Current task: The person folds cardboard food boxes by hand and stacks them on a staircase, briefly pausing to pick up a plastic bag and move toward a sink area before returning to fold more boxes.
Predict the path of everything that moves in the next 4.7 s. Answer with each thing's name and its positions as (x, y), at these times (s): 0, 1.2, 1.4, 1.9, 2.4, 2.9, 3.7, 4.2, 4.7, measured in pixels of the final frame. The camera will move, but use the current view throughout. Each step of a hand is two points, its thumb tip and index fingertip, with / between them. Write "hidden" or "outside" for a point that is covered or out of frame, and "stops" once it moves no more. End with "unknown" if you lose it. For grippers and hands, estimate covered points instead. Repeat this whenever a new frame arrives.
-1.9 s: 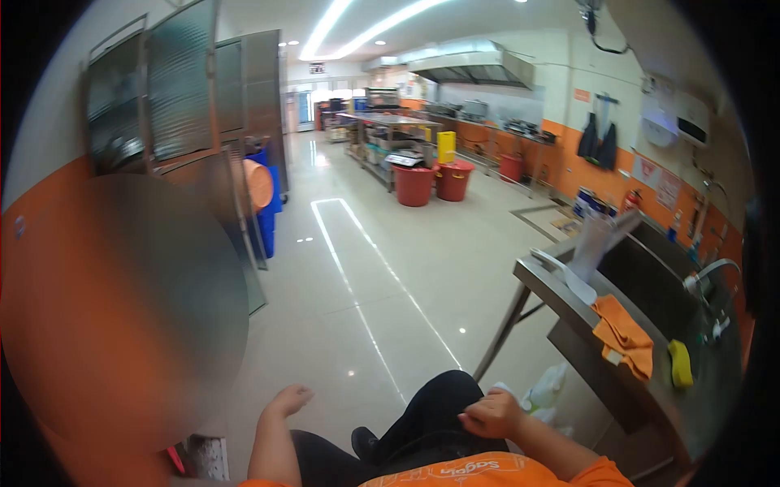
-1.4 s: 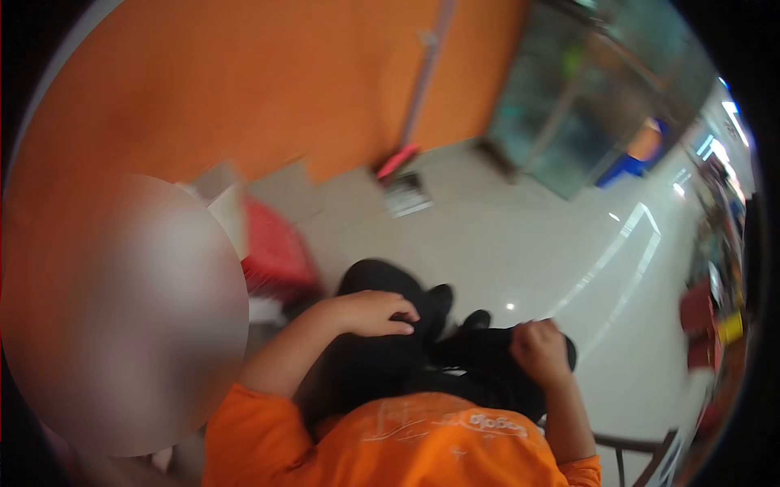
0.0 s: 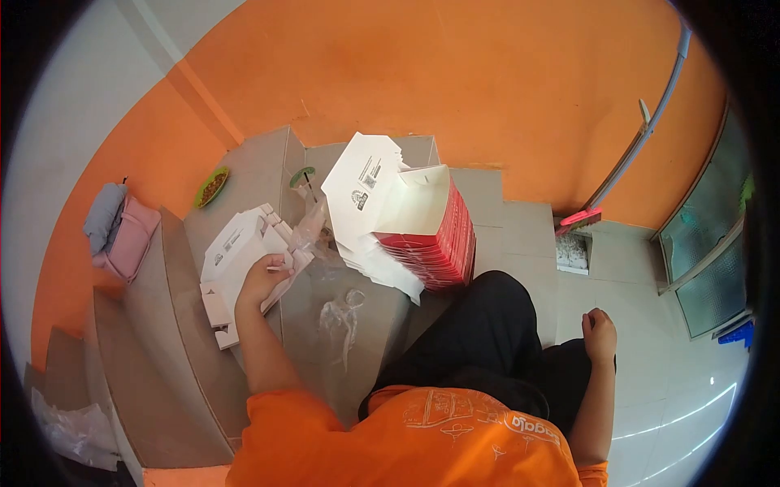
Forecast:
red and white cardboard food box: (247, 268) (138, 259) (98, 181) (673, 410) (639, 388) (636, 365) (630, 303) (626, 293) (655, 371)
left hand: (291, 274)/(283, 259) (105, 274)/(103, 274) (132, 251)/(123, 238) (631, 366)/(643, 371) (627, 361)/(645, 324) (636, 359)/(646, 330) (625, 324)/(638, 305) (624, 340)/(637, 323) (589, 409)/(598, 400)
right hand: (587, 316)/(591, 321) (589, 322)/(593, 325) (575, 327)/(581, 319) (626, 427)/(647, 412) (640, 439)/(659, 427) (619, 414)/(640, 405) (627, 364)/(642, 342) (627, 356)/(651, 337) (644, 407)/(670, 389)

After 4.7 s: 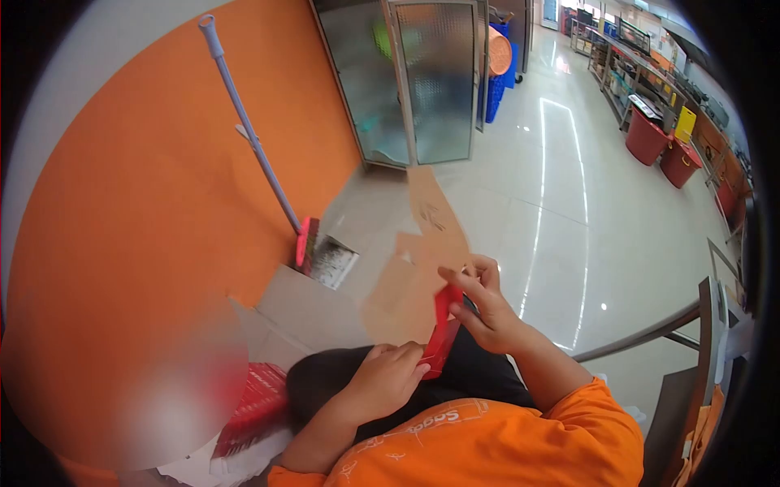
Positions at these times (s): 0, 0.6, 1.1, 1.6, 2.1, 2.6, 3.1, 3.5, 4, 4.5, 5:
red and white cardboard food box: (420, 280) (427, 300) (424, 292) (424, 291) (419, 305) (419, 296) (422, 308) (429, 306) (391, 312) (392, 306) (386, 306)
left hand: (425, 368)/(421, 353) (431, 344)/(432, 333) (443, 346)/(444, 324) (444, 343)/(437, 320) (448, 345)/(435, 336) (465, 365)/(457, 317) (376, 370)/(390, 348) (380, 359)/(397, 351) (422, 364)/(423, 357) (419, 339)/(421, 336) (426, 344)/(431, 339)
right hand: (454, 303)/(448, 267) (459, 323)/(460, 309) (471, 320)/(456, 308) (469, 318)/(453, 310) (468, 322)/(456, 320) (457, 311)/(456, 297) (479, 298)/(472, 285) (480, 286)/(469, 273) (463, 358)/(457, 345) (453, 331)/(459, 325) (456, 339)/(451, 337)

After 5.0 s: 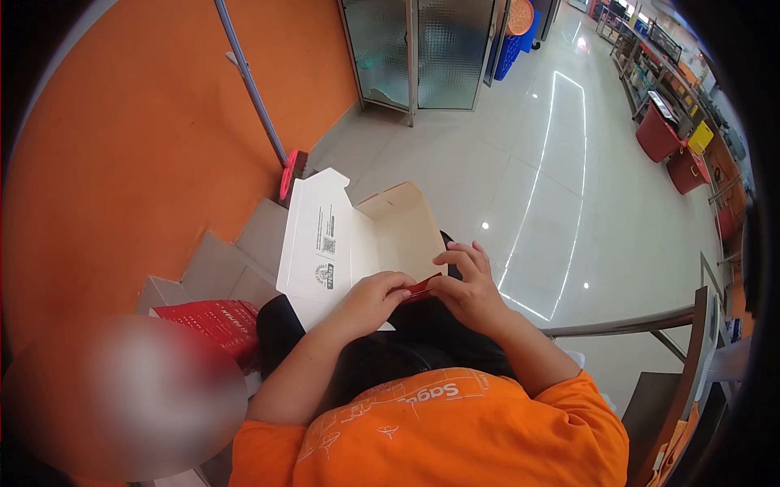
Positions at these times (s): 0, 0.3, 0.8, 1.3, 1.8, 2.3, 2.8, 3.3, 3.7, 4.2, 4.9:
red and white cardboard food box: (366, 243) (370, 237) (403, 223) (383, 217) (358, 206) (315, 189) (314, 336) (255, 354) (127, 322) (97, 358) (124, 379)
left hand: (405, 291)/(412, 287) (404, 289)/(416, 272) (385, 296)/(389, 272) (370, 259)/(346, 231) (365, 265)/(339, 229) (305, 316)/(262, 290) (264, 349)/(257, 330) (244, 371)/(232, 358) (131, 360)/(135, 343) (149, 389)/(125, 390) (199, 390)/(183, 381)
right hand: (439, 290)/(434, 287) (428, 297)/(411, 285) (439, 270)/(428, 247) (432, 285)/(409, 273) (414, 277)/(388, 276) (372, 290)/(338, 302) (359, 304)/(351, 251) (283, 315)/(274, 300) (188, 307)/(169, 245) (122, 347)/(111, 342) (140, 376)/(129, 367)

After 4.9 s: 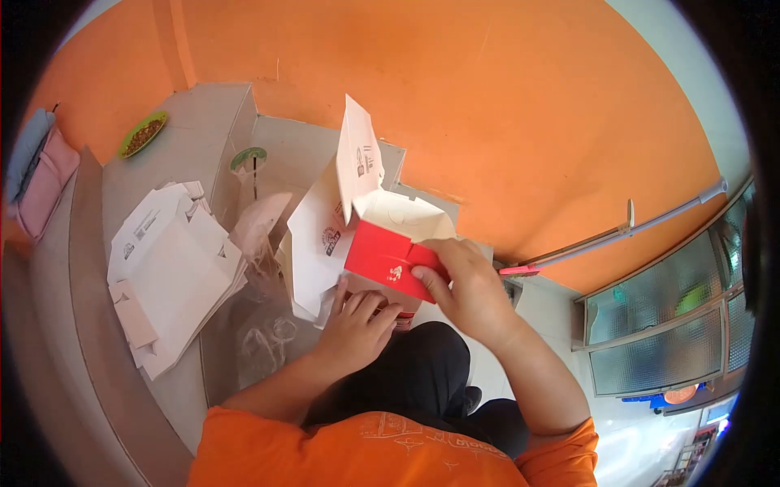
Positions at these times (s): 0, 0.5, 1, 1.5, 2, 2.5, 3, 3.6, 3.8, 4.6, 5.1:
red and white cardboard food box: (392, 231) (372, 230) (374, 231) (381, 234) (401, 239) (388, 237) (392, 239) (391, 241) (387, 238) (378, 234) (378, 234)
crumpled clear plastic bag: (260, 231) (260, 231) (260, 231) (260, 231) (260, 231) (260, 231) (260, 231) (260, 231) (260, 231) (258, 240) (259, 253)
left hand: (388, 326)/(396, 306) (383, 329)/(396, 308) (372, 315)/(378, 300) (368, 319)/(372, 299) (370, 318)/(376, 296) (367, 306)/(378, 297) (382, 309)/(391, 294) (383, 320)/(392, 288) (427, 358)/(447, 320) (268, 296)/(267, 293) (255, 308)/(253, 301)
right hand: (420, 276)/(425, 250) (400, 297)/(394, 270) (405, 304)/(400, 283) (365, 293)/(357, 287) (388, 297)/(386, 301) (426, 306)/(407, 283) (428, 311)/(408, 289) (427, 318)/(414, 288) (422, 319)/(415, 284) (376, 323)/(382, 286) (300, 347)/(295, 321)

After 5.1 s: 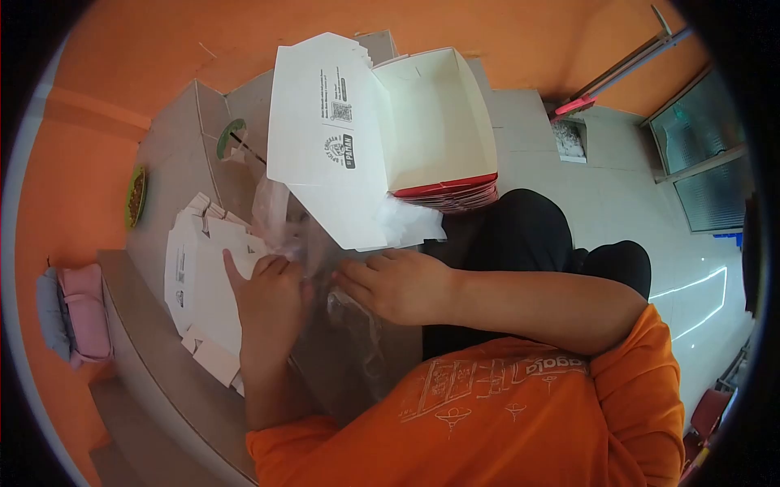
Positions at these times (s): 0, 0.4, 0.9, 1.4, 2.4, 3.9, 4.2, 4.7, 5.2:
red and white cardboard food box: (213, 292) (213, 292) (213, 292) (213, 292) (214, 295) (126, 324) (74, 446) hidden (721, 388)
crumpled clear plastic bag: (280, 223) (301, 241) (301, 241) (301, 241) (301, 241) (301, 241) (301, 241) hidden hidden
left hand: (304, 284)/(299, 278) (290, 272)/(270, 244) (275, 273)/(240, 230) (266, 267)/(233, 237) (241, 260)/(226, 239) (166, 360)/(151, 357) (110, 420)/(101, 409) (673, 338)/(716, 321) (715, 361)/(725, 325)
right hand: (371, 302)/(351, 276) (454, 306)/(445, 294) (601, 236)/(601, 228) (602, 243)/(601, 234) (606, 245)/(606, 236) (607, 249)/(608, 239) (605, 243)/(607, 231) (698, 323)/(723, 303) (684, 397)/(696, 392)

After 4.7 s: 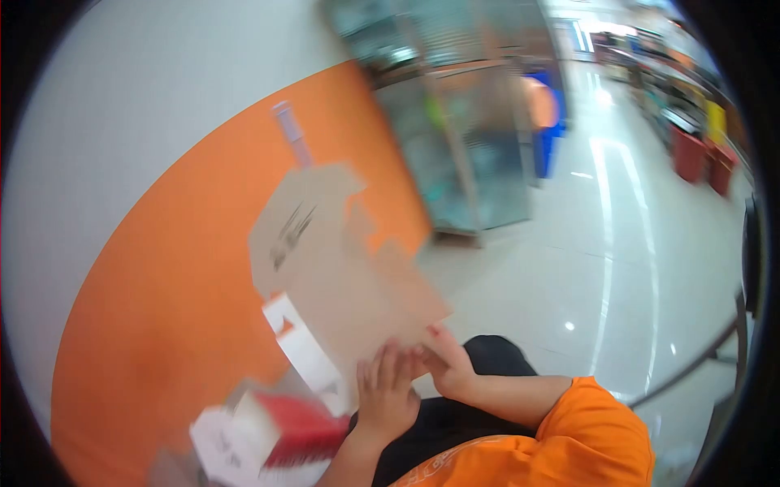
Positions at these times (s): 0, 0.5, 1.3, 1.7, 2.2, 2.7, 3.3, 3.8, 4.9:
red and white cardboard food box: (341, 286) (427, 362) (369, 365) (326, 363) (320, 402) (321, 399) (421, 343) (473, 330) (455, 348)
left hand: (414, 392)/(400, 351) (402, 371)/(402, 343) (387, 377)/(389, 359) (369, 374)/(370, 356) (353, 401)/(357, 383) (369, 394)/(371, 378) (434, 392)/(434, 378) (466, 393)/(469, 379) (482, 383)/(485, 364)
right hand: (411, 364)/(409, 327) (488, 380)/(476, 370) (437, 374)/(416, 369) (423, 375)/(413, 370) (399, 384)/(381, 385) (395, 390)/(381, 385) (459, 348)/(449, 319) (506, 339)/(505, 321) (498, 365)/(490, 360)

